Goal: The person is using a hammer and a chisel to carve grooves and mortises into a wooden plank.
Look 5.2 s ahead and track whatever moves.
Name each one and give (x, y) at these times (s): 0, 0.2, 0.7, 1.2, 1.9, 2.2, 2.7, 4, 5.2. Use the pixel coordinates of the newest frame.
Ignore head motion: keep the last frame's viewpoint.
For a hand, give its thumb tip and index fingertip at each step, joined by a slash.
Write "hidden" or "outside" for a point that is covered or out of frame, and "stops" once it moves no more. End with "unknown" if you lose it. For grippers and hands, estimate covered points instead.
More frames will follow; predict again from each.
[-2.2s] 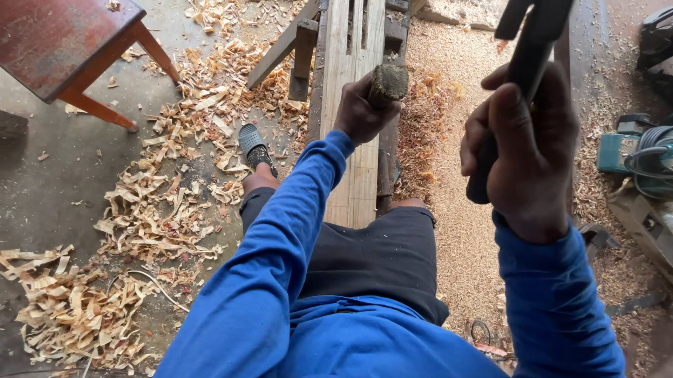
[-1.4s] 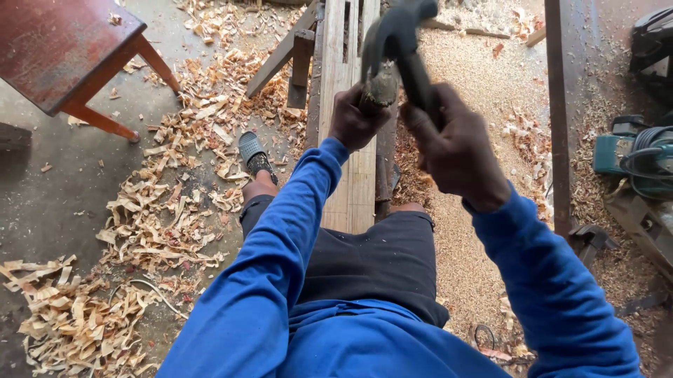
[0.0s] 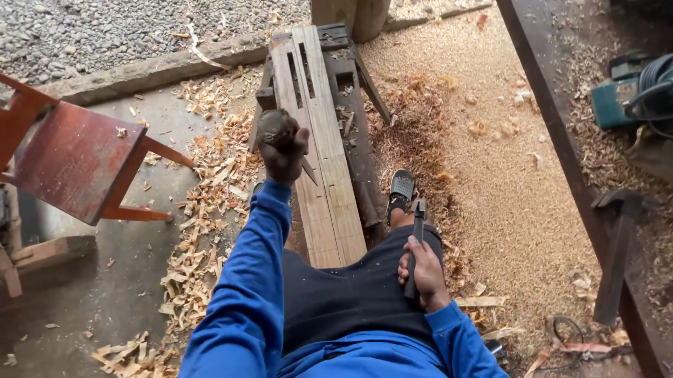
wide chisel with battered wooden handle: (286, 142) (284, 146) (291, 160) (291, 160) (300, 159) (300, 156) (304, 148) (286, 156) (302, 155)
left hand: (305, 129)/(299, 131) (303, 135)/(297, 136) (311, 149)/(305, 151) (310, 151)/(306, 150) (320, 153)/(310, 147) (323, 155)/(309, 146) (324, 148)/(311, 139) (304, 150)/(295, 139) (324, 148)/(317, 144)

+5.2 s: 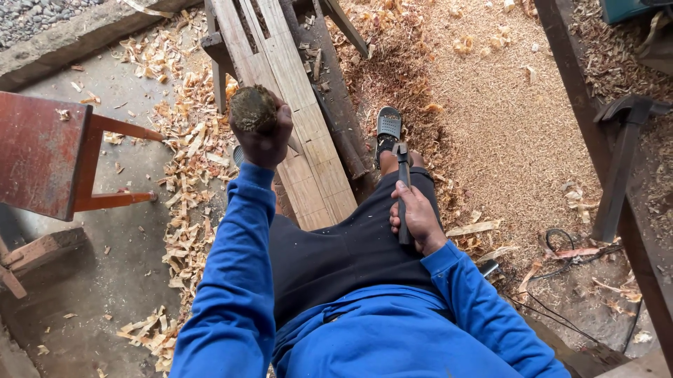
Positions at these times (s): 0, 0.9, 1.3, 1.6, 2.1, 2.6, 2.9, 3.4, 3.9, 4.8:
claw hammer with black grip: (404, 193) (403, 191) (403, 191) (404, 191) (402, 189) (395, 174) (324, 87) (307, 91) (398, 207) (396, 200)
wide chisel with battered wooden handle: (263, 120) (267, 124) (262, 112) (266, 110) (270, 119) (280, 114) (282, 106) (283, 97) (217, 110) (244, 114)
left hand: (286, 107)/(277, 103) (292, 115)/(264, 105) (285, 99)/(280, 97) (290, 105)/(268, 97) (293, 113)/(264, 98) (304, 109)/(280, 95) (309, 110)/(297, 99) (305, 112)/(296, 97) (238, 89)/(229, 86) (265, 105)/(259, 102)
right hand: (400, 183)/(394, 196) (400, 181)/(394, 194) (400, 182)/(394, 195) (400, 181)/(394, 195) (400, 179)/(394, 193) (385, 177)/(388, 181) (316, 145)/(331, 119) (311, 146)/(309, 133) (385, 197)/(386, 205) (392, 190)/(388, 204)

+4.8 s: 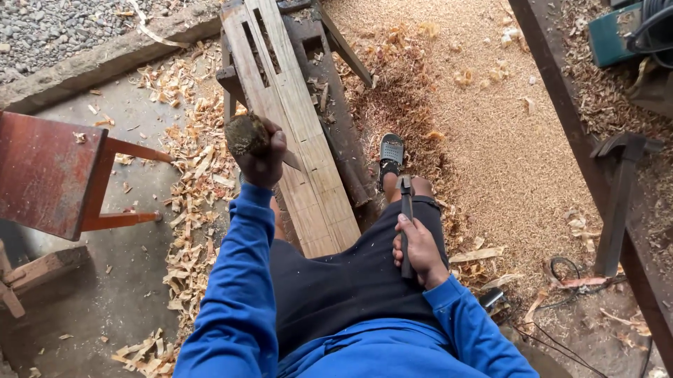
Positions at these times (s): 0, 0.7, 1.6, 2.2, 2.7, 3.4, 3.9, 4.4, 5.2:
claw hammer with black grip: (407, 226) (407, 223) (406, 223) (405, 225) (406, 224) (405, 224) (403, 227) (403, 227) (297, 133)
wide chisel with battered wooden handle: (259, 142) (263, 147) (269, 152) (269, 152) (270, 154) (273, 153) (266, 146) (269, 148) (260, 142)
left hand: (280, 133)/(274, 131) (279, 137)/(270, 130) (285, 144)/(275, 139) (284, 144)/(275, 139) (284, 146)/(275, 140) (285, 147)/(277, 142) (280, 142)/(270, 135) (282, 139)/(274, 132) (289, 129)/(266, 120)
right hand: (402, 216)/(398, 229) (402, 215)/(397, 228) (402, 215)/(397, 229) (402, 215)/(398, 229) (402, 215)/(398, 229) (401, 215)/(397, 229) (400, 218)/(395, 232) (399, 217)/(395, 231) (296, 170)/(311, 141)

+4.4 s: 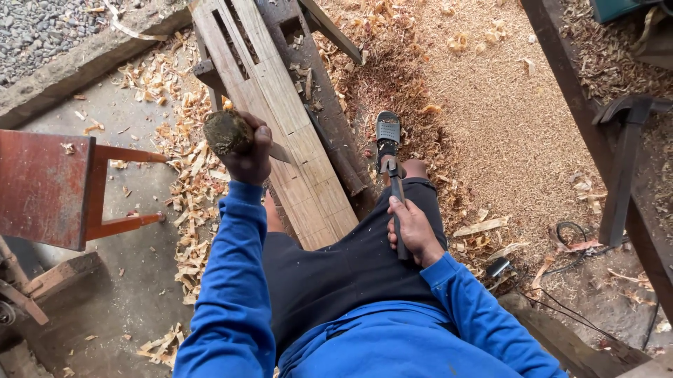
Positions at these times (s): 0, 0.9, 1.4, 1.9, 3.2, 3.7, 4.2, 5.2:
claw hammer with black grip: (399, 208) (269, 122) (297, 144) (427, 195) hidden hidden (409, 253) (429, 207)
wide chisel with battered wooden handle: (243, 140) (236, 134) (243, 140) (230, 147) (243, 173) (243, 173) (222, 15) (298, 42)
narrow chisel with wooden handle: (345, 170) (345, 170) (345, 170) (345, 170) (345, 170) (345, 170) (345, 170) (361, 178)
left hand: (264, 129)/(255, 122) (271, 117)/(247, 109) (284, 118)/(266, 104) (278, 123)/(252, 103) unknown
right hand: (394, 198)/(391, 213) (271, 161)/(285, 129) (306, 172)/(318, 149) (422, 181)/(417, 195) unknown

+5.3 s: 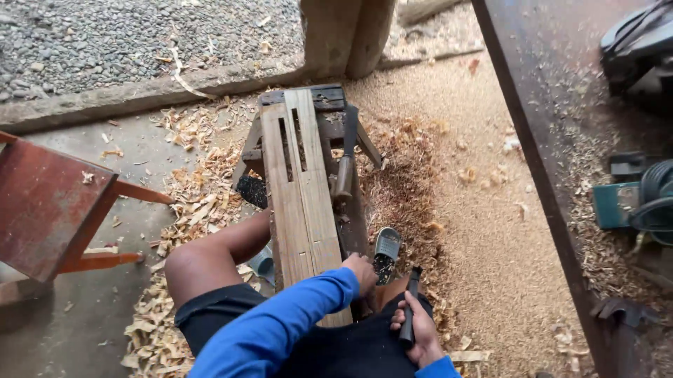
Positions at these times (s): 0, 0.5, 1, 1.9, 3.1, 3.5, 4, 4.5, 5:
claw hammer with black grip: (410, 305) (414, 304) (393, 312) (368, 310) (346, 286) (332, 278) (301, 202) (401, 166) (297, 177)
narrow chisel with wooden handle: (360, 274) (364, 268) (341, 259) (289, 239) (296, 229) (296, 229) (302, 237) (300, 228) (303, 226)
left hand: (370, 284)/(368, 280) (366, 279)/(379, 269) unknown
right hand: (408, 292)/(401, 304) (413, 291)/(407, 301) (391, 302)/(386, 313) (360, 316)/(362, 318) (334, 305)/(338, 294) (319, 296)/(324, 283) (280, 263)/(289, 223) (377, 200)/(347, 199) (301, 225)/(309, 218)

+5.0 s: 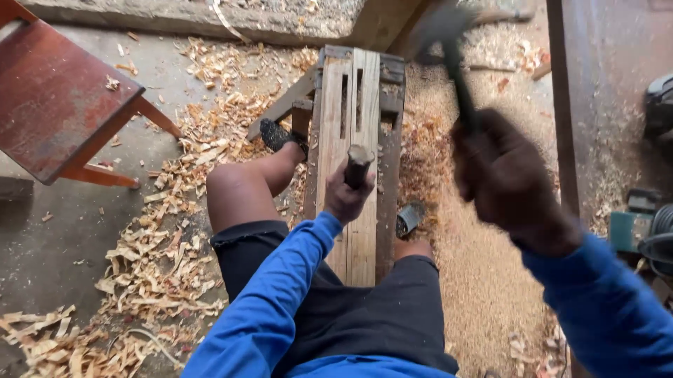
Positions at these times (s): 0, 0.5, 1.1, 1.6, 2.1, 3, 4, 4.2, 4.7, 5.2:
claw hammer with black grip: (463, 94) (399, 178) (429, 242) (439, 212) (496, 118) (528, 30) (423, 234) (418, 237) (435, 202) (390, 139)
narrow chisel with wooden handle: (355, 171) (349, 157) (352, 168) (348, 171) (347, 173) (349, 151) (349, 160) (346, 164) (340, 166) (350, 162)
left hand: (373, 175)/(364, 162) (362, 150)/(348, 151) (375, 168)/(368, 161) (370, 170)/(363, 163) (368, 171)/(361, 166) (369, 156)/(361, 146) (373, 159)/(365, 156) (369, 162)/(361, 157) (363, 164)/(354, 161) (369, 163)/(360, 150)
right hand: (456, 141)/(446, 141) (397, 193)/(405, 205) (418, 246)/(419, 247) (432, 221)/(427, 223) (478, 170)/(472, 163) (389, 154)/(398, 146) (418, 233)/(412, 244) (413, 236)/(403, 243) (429, 210)/(420, 214) (388, 156)/(401, 157)

